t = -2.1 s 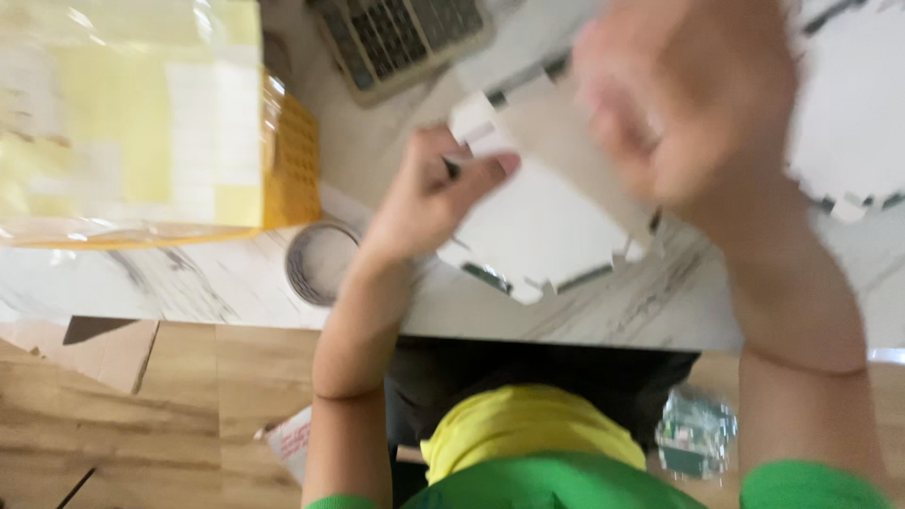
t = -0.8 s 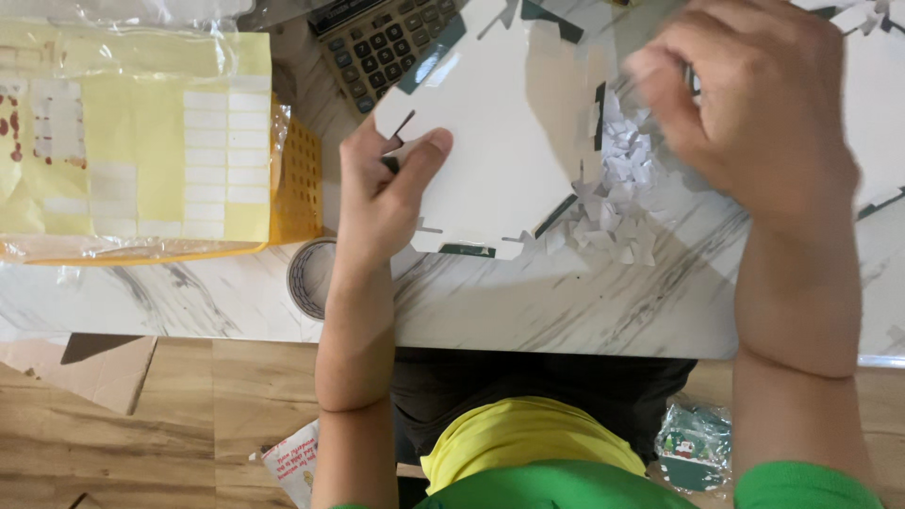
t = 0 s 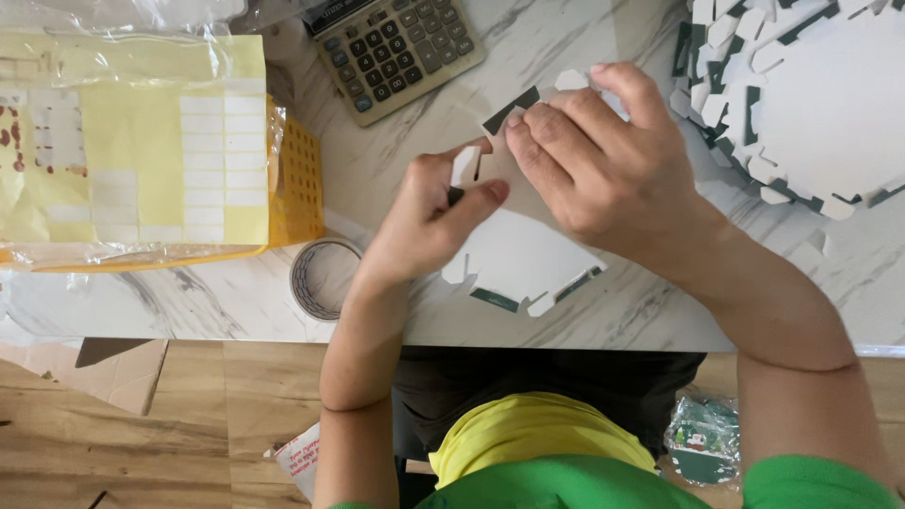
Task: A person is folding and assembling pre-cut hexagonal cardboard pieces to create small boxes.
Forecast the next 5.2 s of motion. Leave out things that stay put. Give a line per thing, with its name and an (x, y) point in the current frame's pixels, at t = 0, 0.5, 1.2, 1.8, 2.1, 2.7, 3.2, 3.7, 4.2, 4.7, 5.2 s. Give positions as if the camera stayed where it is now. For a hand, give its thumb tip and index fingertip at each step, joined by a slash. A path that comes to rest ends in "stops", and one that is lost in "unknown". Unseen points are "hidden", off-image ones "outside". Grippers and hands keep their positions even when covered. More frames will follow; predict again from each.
white and green hexagonal cardboard piece: (530, 205) (533, 209) (531, 202) (499, 134) (543, 209) (530, 195) (533, 196) (534, 196) (504, 162) (533, 404) (532, 402)
left hand: (503, 184)/(481, 197) (507, 192)/(510, 168) (509, 193)/(492, 194) (430, 139)/(414, 148) (396, 210)/(482, 132) (505, 199)/(484, 215) (500, 204)/(491, 212) (504, 206)/(505, 211) (448, 157)/(459, 112) (512, 347)/(535, 308) (528, 360)/(547, 348)
right hand: (524, 118)/(520, 129) (527, 120)/(529, 131) (556, 122)/(555, 148) (613, 88)/(658, 78) (580, 90)/(567, 66) (533, 108)/(541, 126) (536, 121)/(541, 128) (569, 118)/(563, 141) (664, 60)/(644, 35) (560, 311)/(528, 317) (555, 349)/(568, 341)

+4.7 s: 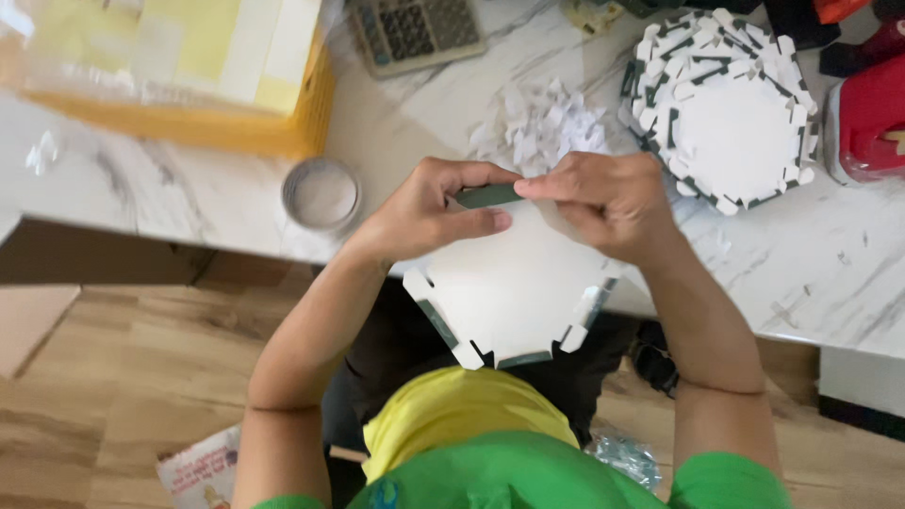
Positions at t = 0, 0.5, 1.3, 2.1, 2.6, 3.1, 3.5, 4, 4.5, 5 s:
white and green hexagonal cardboard piece: (512, 271) (503, 296) (489, 314) (468, 323) (465, 312) (474, 289) (476, 297) (469, 303) (460, 310) (478, 302)
left hand: (503, 218)/(525, 190) (508, 250)/(525, 240) (464, 296)/(479, 307) (441, 298)/(442, 298) (428, 290)/(426, 284) (430, 334)/(446, 306) (441, 288)/(422, 313) (439, 294)/(437, 317) (438, 291)/(438, 312) (442, 281)/(443, 290)
right hand: (544, 189)/(520, 189) (530, 245)/(540, 241) (495, 254)/(496, 245) (484, 300)/(472, 270) (605, 238)/(643, 197) (522, 249)/(519, 223) (487, 233)/(481, 207) (494, 249)/(487, 232) (469, 278)/(462, 256) (514, 271)/(513, 263)

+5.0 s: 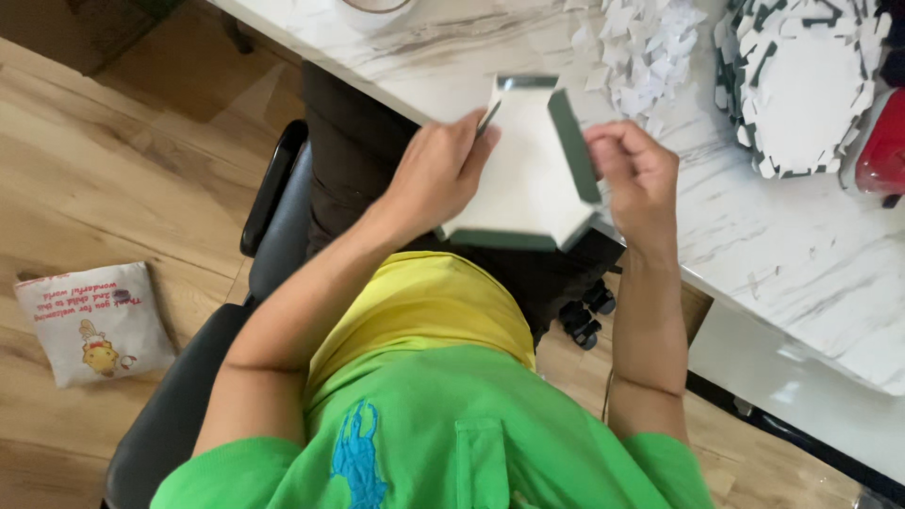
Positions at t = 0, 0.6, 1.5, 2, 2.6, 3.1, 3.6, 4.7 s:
white and green hexagonal cardboard piece: (520, 170) (506, 146) (631, 270) (495, 280) (494, 299) (504, 306) (508, 297) (490, 294)
left hand: (490, 130)/(483, 143) (477, 111)/(481, 112) (668, 218)/(651, 218) (524, 231)/(530, 228) (504, 262)/(523, 251) (516, 262)/(531, 259) (493, 273)/(519, 233) (487, 248)/(486, 249)
right hand: (579, 144)/(578, 136) (528, 121)/(534, 113) (697, 282)/(694, 270) (581, 218)/(569, 221) (529, 273)/(527, 261) (527, 274)/(523, 265) (533, 268)/(535, 254) (520, 262)/(517, 254)

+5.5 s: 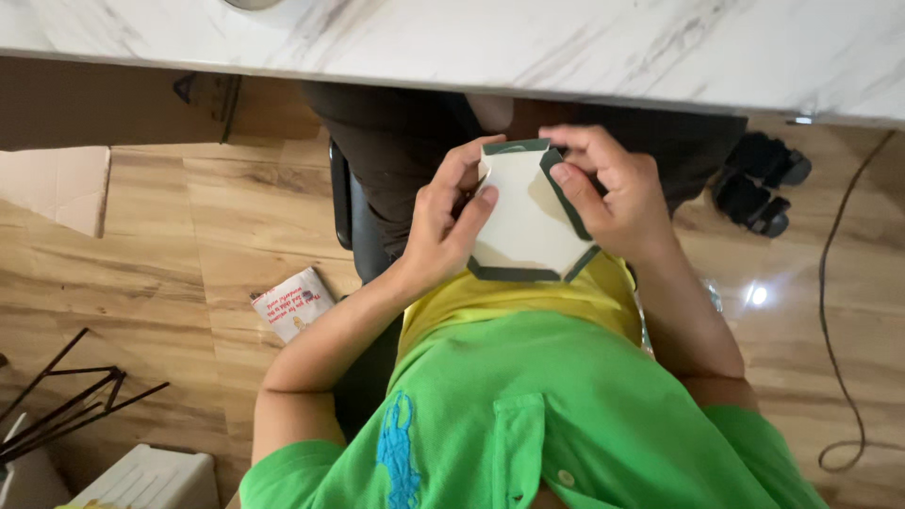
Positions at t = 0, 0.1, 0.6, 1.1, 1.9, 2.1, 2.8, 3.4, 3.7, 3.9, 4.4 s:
white and green hexagonal cardboard piece: (526, 215) (519, 210) (508, 227) (515, 237) (524, 241) (522, 245) (520, 242) (519, 246) (515, 233) (516, 181) (535, 223)
left hand: (492, 200)/(497, 145) (479, 190)/(484, 143) (472, 212)/(475, 201) (486, 210)/(503, 201) (501, 211)/(508, 173) (508, 209)/(521, 195) (488, 200)/(511, 151) (489, 203)/(514, 188) (486, 209)/(510, 135) (460, 185)/(466, 132) (505, 214)/(509, 179)
right hand: (557, 171)/(548, 135) (553, 187)/(550, 162) (535, 208)/(543, 210) (544, 223)/(534, 203) (548, 221)/(578, 128) (545, 215)/(528, 196) (539, 213)/(513, 185) (528, 202)/(535, 191) (509, 190)/(503, 178) (645, 145)/(642, 89) (583, 195)/(562, 175)

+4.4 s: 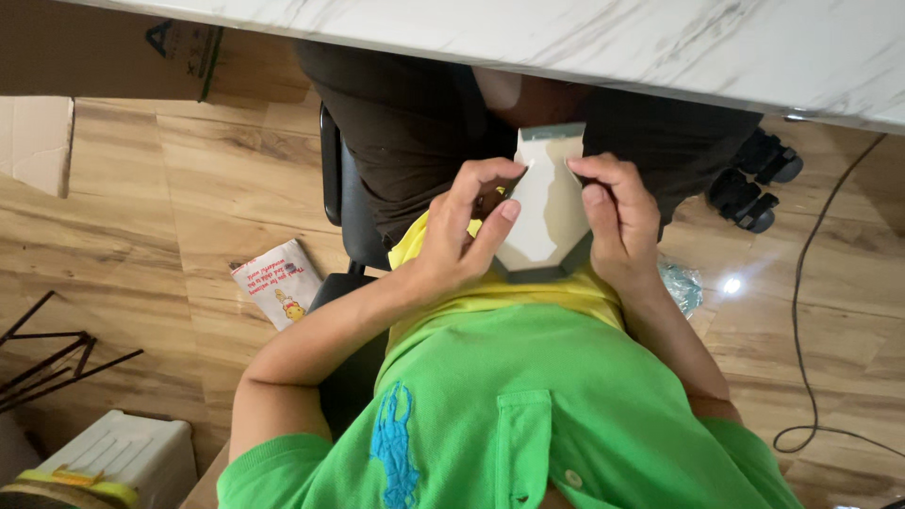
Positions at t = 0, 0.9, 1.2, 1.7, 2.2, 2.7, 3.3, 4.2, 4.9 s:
white and green hexagonal cardboard piece: (543, 215) (545, 240) (538, 257) (541, 260) (535, 252) (537, 222) (609, 117) outside outside
left hand: (513, 204)/(519, 166) (528, 208)/(518, 155) (525, 219)/(547, 215) (525, 231)/(554, 212) (514, 220)/(546, 195) (520, 184)/(539, 168) (603, 65)/outside outside outside
right hand: (595, 188)/(575, 165) (584, 216)/(591, 159) (560, 238)/(557, 221) (554, 236)/(556, 205) (563, 215)/(568, 200) (559, 178)/(577, 186) (680, 48)/(709, 56) outside outside

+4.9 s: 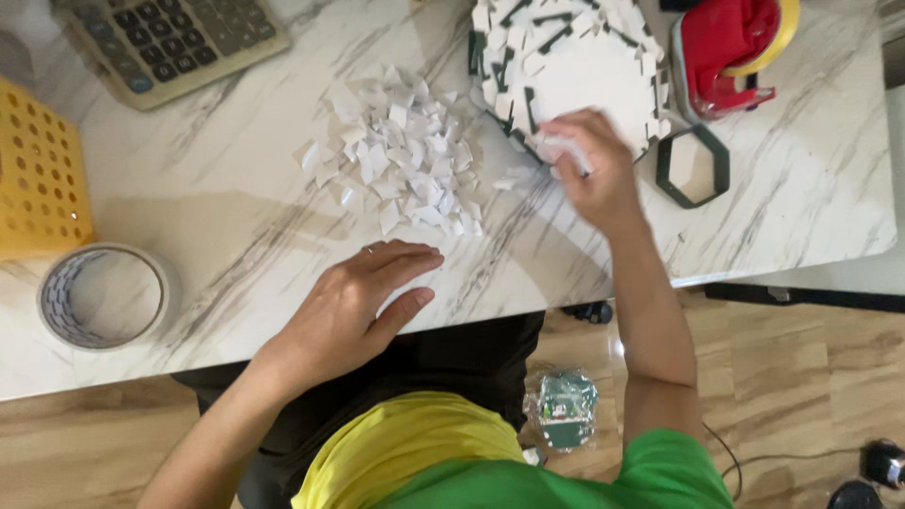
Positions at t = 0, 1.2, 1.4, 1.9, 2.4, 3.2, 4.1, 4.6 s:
white and green hexagonal cardboard piece: (591, 92) (437, 90) (454, 110) (441, 161) (380, 156) (413, 142) (353, 109) (377, 189)
left hand: (427, 292)/(440, 260) (366, 97)/(375, 46) (346, 106)/(364, 87) (332, 134)/(353, 125) (326, 126)/(299, 154) (341, 143)/(339, 146) (252, 96)/(257, 119) (244, 137)/(297, 133)
right hand: (559, 144)/(546, 129) (409, 205)/(430, 204) (378, 204)/(385, 168) (417, 30)/(408, 16) (293, 72)/(297, 62) (314, 109)/(325, 85) (455, 25)/(432, 44) (350, 43)/(340, 36)

